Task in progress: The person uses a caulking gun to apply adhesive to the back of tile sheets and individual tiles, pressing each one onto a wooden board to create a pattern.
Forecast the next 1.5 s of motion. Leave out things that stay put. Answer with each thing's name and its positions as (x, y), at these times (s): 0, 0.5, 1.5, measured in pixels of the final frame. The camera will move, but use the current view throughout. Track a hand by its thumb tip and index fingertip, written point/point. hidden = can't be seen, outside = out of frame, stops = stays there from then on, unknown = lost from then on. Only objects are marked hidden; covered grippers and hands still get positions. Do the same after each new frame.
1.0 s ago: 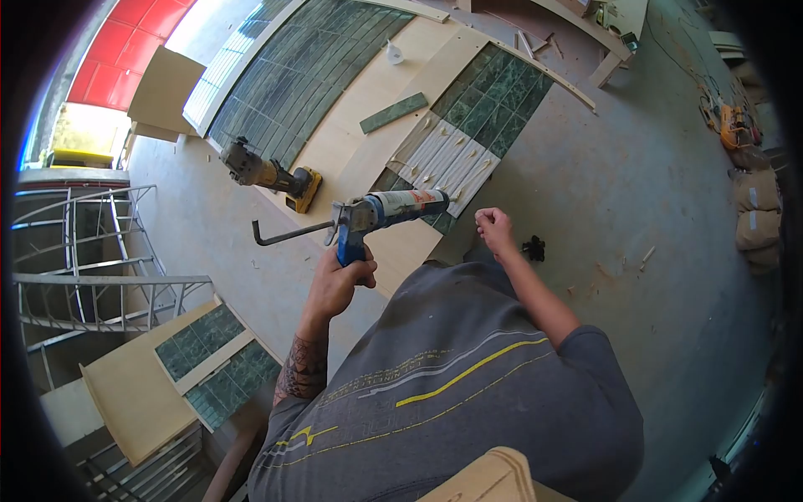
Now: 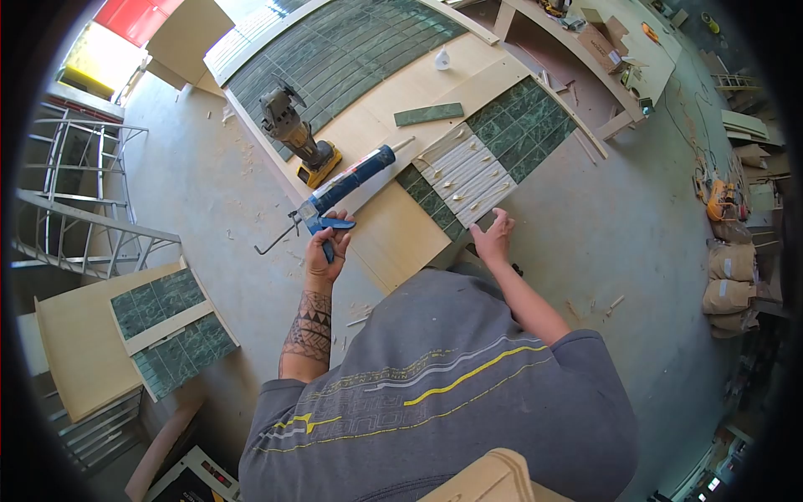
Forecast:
blue caulking gun: (339, 190) (341, 176) (343, 174)
left hand: (329, 231)/(336, 213) (338, 220)/(335, 237) (414, 174)/(409, 170)
right hand: (472, 226)/(494, 210) (499, 203)/(518, 189) (509, 204)/(518, 183)

